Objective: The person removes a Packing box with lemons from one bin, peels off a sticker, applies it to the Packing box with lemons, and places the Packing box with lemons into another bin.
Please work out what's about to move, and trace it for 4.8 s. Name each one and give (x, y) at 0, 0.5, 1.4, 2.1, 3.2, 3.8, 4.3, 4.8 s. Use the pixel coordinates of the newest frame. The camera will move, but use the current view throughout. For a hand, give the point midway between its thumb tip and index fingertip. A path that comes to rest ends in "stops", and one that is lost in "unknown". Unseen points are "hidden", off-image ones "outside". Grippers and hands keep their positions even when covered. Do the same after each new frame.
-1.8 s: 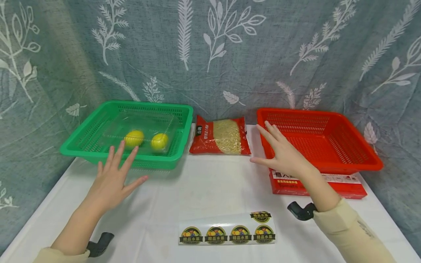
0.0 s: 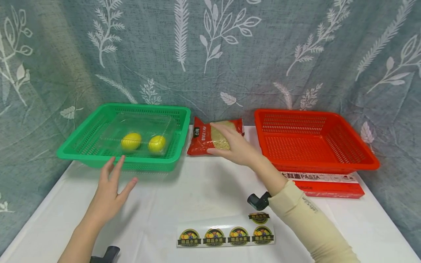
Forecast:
left hand: (124, 165) (124, 167) (128, 161) (129, 158) (126, 153) stops
right hand: (201, 137) (194, 140) (182, 141) (173, 143) (157, 143) (150, 140) (147, 136) (145, 136)

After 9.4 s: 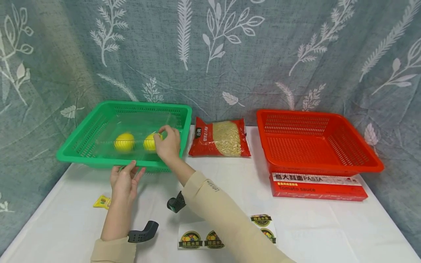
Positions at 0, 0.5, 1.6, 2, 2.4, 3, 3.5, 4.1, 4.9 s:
clear plastic box with two lemons: (134, 134) (132, 132) (141, 128) (148, 128) (160, 128) (181, 132) (199, 140) (217, 149) (222, 164)
right hand: (151, 134) (152, 130) (170, 126) (180, 126) (193, 128) (214, 134) (232, 144) (253, 156) (254, 172)

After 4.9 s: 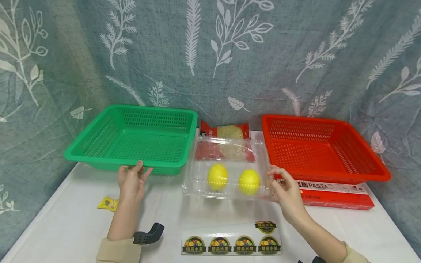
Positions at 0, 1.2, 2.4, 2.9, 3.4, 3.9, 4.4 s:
clear plastic box with two lemons: (228, 169) (227, 181) (227, 186) stops
left hand: (134, 160) (133, 160) (133, 160) (133, 160) (134, 162) (138, 164) (148, 176)
right hand: (260, 178) (256, 188) (254, 191) (253, 191) (253, 190) (258, 191) (263, 193)

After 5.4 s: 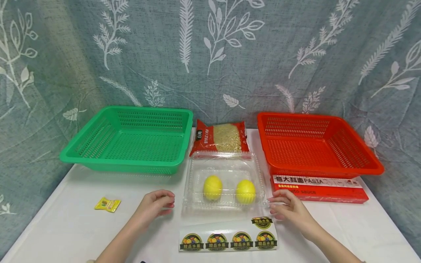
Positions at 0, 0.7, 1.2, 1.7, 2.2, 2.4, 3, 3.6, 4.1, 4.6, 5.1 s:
round black and yellow fruit sticker: (262, 222) (262, 222) (262, 222) (261, 223) (260, 227) (260, 227) (259, 227) (259, 229) stops
left hand: (167, 195) (175, 205) (185, 211) (191, 215) (201, 224) (204, 226) (210, 224) (212, 223) stops
right hand: (262, 197) (259, 206) (257, 211) (255, 215) (253, 219) (252, 220) (251, 220) (249, 219) (246, 219) stops

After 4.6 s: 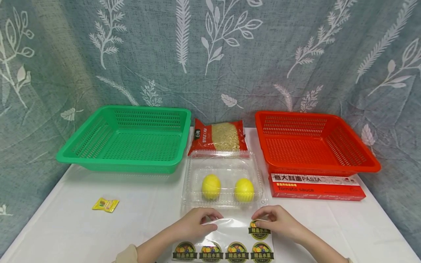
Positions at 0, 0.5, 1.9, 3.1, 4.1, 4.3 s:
round black and yellow fruit sticker: (259, 230) (259, 230) (257, 230) (259, 227) (267, 217) (267, 216)
right hand: (244, 219) (244, 219) (245, 219) (252, 218) (262, 210) (262, 210)

